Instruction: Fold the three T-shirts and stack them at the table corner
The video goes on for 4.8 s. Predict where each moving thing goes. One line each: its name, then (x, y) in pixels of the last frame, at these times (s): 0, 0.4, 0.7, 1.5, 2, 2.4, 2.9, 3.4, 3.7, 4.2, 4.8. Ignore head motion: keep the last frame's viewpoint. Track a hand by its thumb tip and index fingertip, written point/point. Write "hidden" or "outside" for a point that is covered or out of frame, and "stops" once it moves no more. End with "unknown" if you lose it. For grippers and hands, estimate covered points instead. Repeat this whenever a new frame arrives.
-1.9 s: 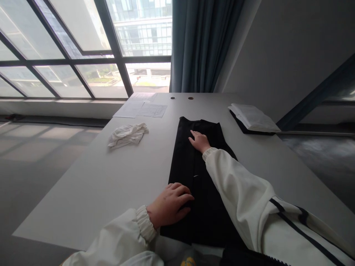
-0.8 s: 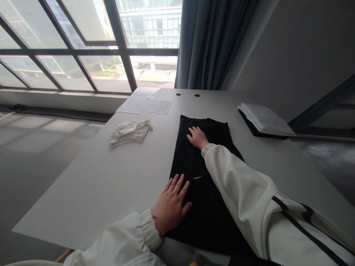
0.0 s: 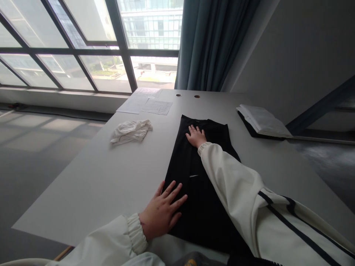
black T-shirt: (200, 173) (206, 174) (203, 175) (200, 171) (199, 170) (197, 169) (191, 168) stops
left hand: (177, 213)/(187, 195) (174, 205)/(183, 190) (169, 192)/(175, 183) (241, 231)/(248, 234) (233, 230)/(237, 227) (206, 222)/(211, 227) (184, 224)/(190, 223) (197, 229)/(198, 217) (187, 203)/(194, 197) (185, 202)/(192, 198) (190, 210)/(201, 200)
right hand: (186, 133)/(188, 127) (212, 135)/(211, 129) (238, 143)/(233, 138) (226, 138)/(223, 133) (227, 137)/(223, 132) (224, 130)/(219, 126) (206, 132)/(205, 127) (205, 133)/(203, 131) (203, 135)/(203, 131) (216, 132)/(213, 128) (213, 129)/(209, 125)

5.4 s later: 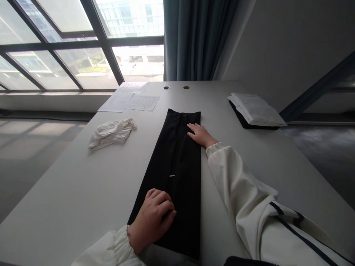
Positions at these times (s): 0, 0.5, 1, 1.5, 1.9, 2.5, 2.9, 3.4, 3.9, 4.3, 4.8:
black T-shirt: (176, 168) (176, 168) (176, 168) (177, 166) (179, 158) (179, 162) (179, 164) (180, 159) (180, 165) (181, 174) (182, 164)
left hand: (173, 210)/(174, 213) (166, 206)/(174, 201) (171, 212)/(179, 200) (180, 208)/(185, 189) (186, 192)/(187, 174) (153, 214)/(162, 202) (146, 201)/(156, 194) (155, 177)/(157, 174) (154, 192)/(159, 183) (157, 197)/(158, 192) (159, 172)/(160, 170)
right hand: (188, 132)/(187, 123) (185, 134)/(184, 126) (185, 133)/(186, 125) (183, 157)/(180, 146) (193, 174)/(191, 159) (194, 228)/(185, 198) (212, 211)/(197, 201) (208, 194)/(198, 187) (202, 208)/(197, 204) (210, 205)/(214, 211) (208, 174)/(207, 178)

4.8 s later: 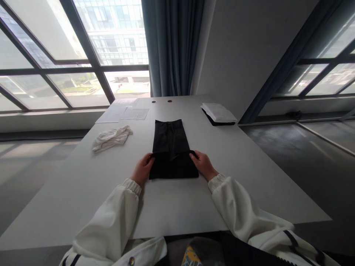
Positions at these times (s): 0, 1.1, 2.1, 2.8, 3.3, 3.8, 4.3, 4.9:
black T-shirt: (171, 151) (172, 149) (171, 153) (173, 168) (174, 173) (174, 170) (175, 176) (175, 177)
left hand: (155, 158)/(156, 158) (166, 172)/(167, 160) (164, 176)/(166, 163) (156, 148)/(156, 142) (159, 134)/(159, 130) (157, 133)/(157, 126) (155, 154)/(159, 152) (156, 156)/(160, 156)
right hand: (190, 155)/(190, 159) (176, 173)/(173, 161) (184, 176)/(182, 174) (188, 154)/(185, 148) (179, 134)/(178, 130) (183, 133)/(179, 129) (190, 151)/(184, 148) (192, 155)/(187, 155)

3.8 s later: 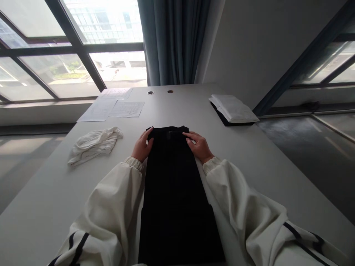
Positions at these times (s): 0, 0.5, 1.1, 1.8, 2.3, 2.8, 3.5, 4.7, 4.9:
black T-shirt: (175, 191) (176, 200) (176, 203) (178, 205) (178, 203) (178, 200) (178, 202) (174, 189) (174, 203)
left hand: (153, 138)/(153, 128) (150, 167)/(155, 164) (151, 172)/(157, 171) (170, 162)/(174, 156) (163, 167)/(160, 154) (154, 163)/(150, 154) (154, 165)/(154, 151) (144, 165)/(144, 155) (140, 190)/(145, 189)
right hand: (187, 139)/(183, 134) (197, 164)/(189, 160) (199, 170)/(193, 171) (183, 163)/(176, 153) (186, 161)/(187, 149) (188, 160)/(192, 148) (191, 162)/(187, 151) (202, 164)/(197, 159) (209, 185)/(207, 183)

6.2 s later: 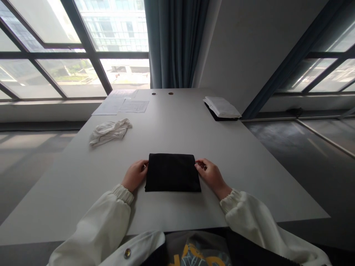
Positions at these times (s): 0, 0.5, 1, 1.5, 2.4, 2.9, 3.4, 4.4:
left hand: (146, 167)/(150, 164) (151, 167)/(151, 169) (148, 163)/(148, 164) (151, 164)/(151, 161) (150, 165)/(149, 161) (145, 188)/(156, 177) (152, 184)/(157, 182) (155, 145)/(156, 141)
right hand: (196, 165)/(195, 164) (192, 162)/(191, 159) (195, 161)/(194, 160) (196, 164)/(197, 166) (198, 167)/(195, 164) (200, 177)/(190, 176) (200, 188)/(193, 186) (195, 142)/(190, 141)

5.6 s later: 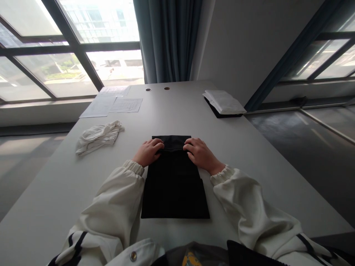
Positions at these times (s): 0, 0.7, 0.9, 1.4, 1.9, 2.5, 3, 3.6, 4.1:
left hand: (158, 153)/(163, 148) (163, 149)/(167, 147) (163, 148)/(165, 146) (159, 155)/(162, 153) (148, 158)/(159, 149) (150, 144)/(155, 138) (150, 148)/(156, 142) (156, 150)/(157, 145) (158, 149)/(157, 140)
right hand: (190, 152)/(183, 150) (181, 149)/(179, 151) (179, 147)/(178, 149) (186, 155)/(182, 156) (190, 151)/(185, 149) (193, 144)/(186, 141) (193, 146)/(189, 142) (191, 153)/(186, 149) (190, 146)/(187, 140)

